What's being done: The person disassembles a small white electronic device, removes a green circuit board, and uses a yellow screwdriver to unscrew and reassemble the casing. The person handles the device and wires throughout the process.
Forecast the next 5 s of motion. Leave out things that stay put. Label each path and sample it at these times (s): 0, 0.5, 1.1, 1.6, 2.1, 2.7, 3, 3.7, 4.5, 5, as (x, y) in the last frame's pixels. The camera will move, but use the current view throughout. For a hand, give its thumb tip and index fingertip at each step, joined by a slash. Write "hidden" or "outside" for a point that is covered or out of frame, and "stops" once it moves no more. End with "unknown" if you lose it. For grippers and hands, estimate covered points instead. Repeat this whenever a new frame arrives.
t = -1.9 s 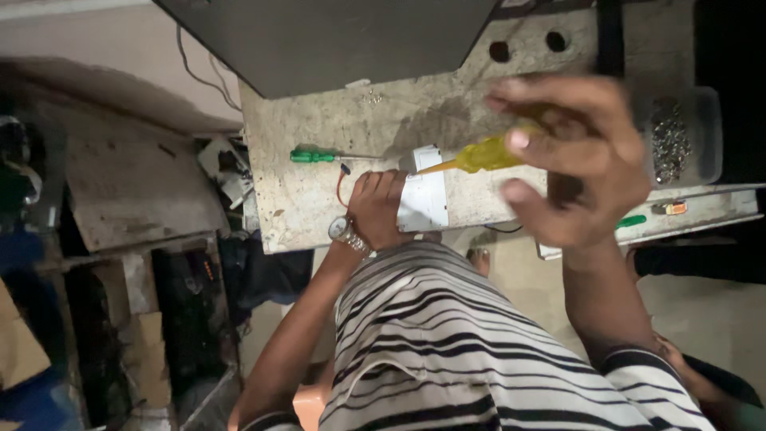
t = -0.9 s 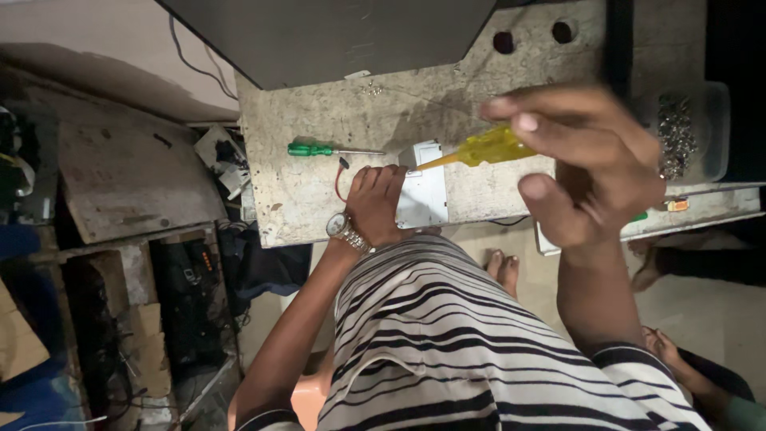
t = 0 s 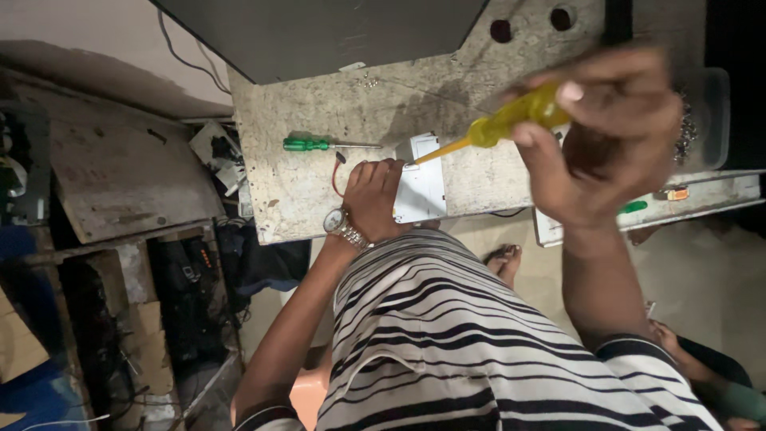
yellow screwdriver: (493, 128) (488, 133) (484, 126) (482, 135) (472, 136) (466, 140) (458, 124) (457, 125) (466, 111) (478, 119)
left hand: (416, 222)/(401, 160) (415, 223)/(398, 160) (412, 226)/(397, 163) (414, 225)/(399, 160) (419, 223)/(403, 155) (425, 162)/(434, 145) (421, 159)/(431, 146) (438, 153)/(432, 139) (408, 156)/(429, 143) (427, 161)/(434, 145)
right hand: (509, 120)/(568, 90) (511, 130)/(557, 101) (499, 119)/(545, 88) (476, 143)/(525, 97) (453, 146)/(511, 97) (439, 133)/(490, 80) (456, 131)/(475, 81) (468, 120)/(476, 75) (472, 135)/(499, 60) (460, 152)/(522, 96)

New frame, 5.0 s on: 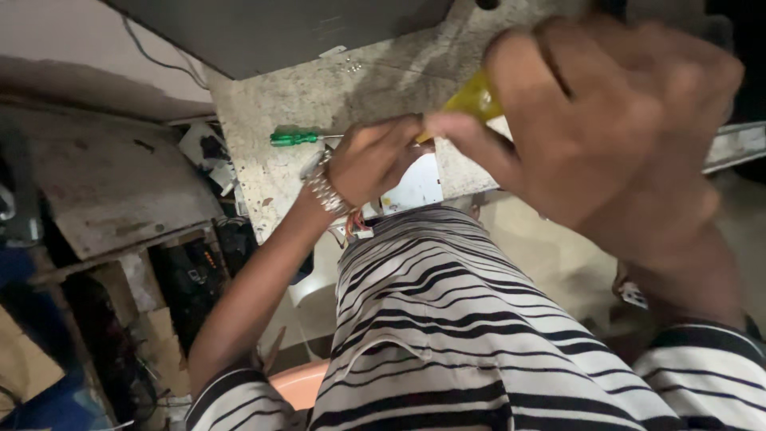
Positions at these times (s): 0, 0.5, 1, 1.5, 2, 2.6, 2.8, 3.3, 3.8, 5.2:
yellow screwdriver: (467, 103) (479, 122) (473, 152) (472, 124) (641, 130) (495, 190) (498, 197) (515, 208) (543, 203) (549, 183)
white metal power supply with wires: (413, 178) (413, 178) (406, 171) (407, 171) (410, 171) (430, 171) (436, 166) (452, 164) (451, 163) (445, 162)
left hand: (418, 149)/(423, 132) (419, 152)/(429, 133) (398, 216)/(376, 146) (398, 216)/(375, 150) (401, 202)/(384, 147) (437, 218)/(431, 154) (474, 200)/(478, 145) (467, 198)/(465, 163) (461, 196)/(466, 171) (318, 135)/(315, 126)
right hand: (449, 146)/(512, 79) (479, 133)/(539, 90) (489, 184)/(469, 133) (475, 169)/(511, 108) (692, 89)/(714, 86) (461, 189)/(459, 167) (469, 201)/(481, 163) (490, 203)/(500, 184) (491, 192)/(496, 183) (477, 200)/(473, 144)

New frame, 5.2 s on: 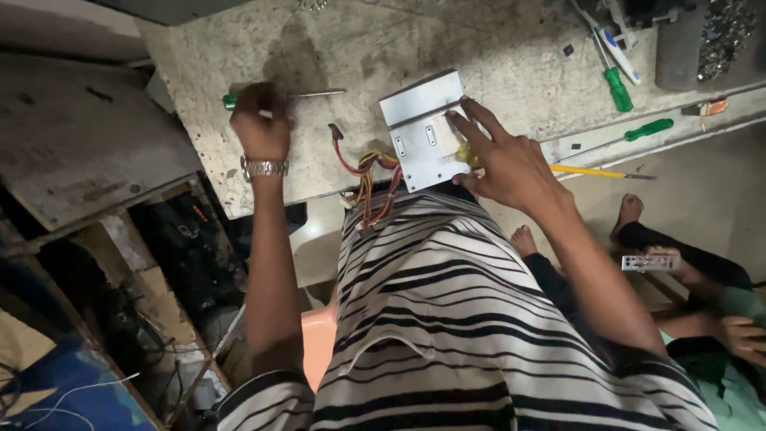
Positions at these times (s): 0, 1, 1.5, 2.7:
yellow screwdriver: (545, 168) (574, 198) (574, 206) (652, 213)
left hand: (276, 98)/(272, 86) (301, 9)/outside (314, 1)/outside (408, 209)/(407, 204)
right hand: (459, 184)/(457, 116) (544, 188)/(551, 169) (545, 199)/(553, 191) outside

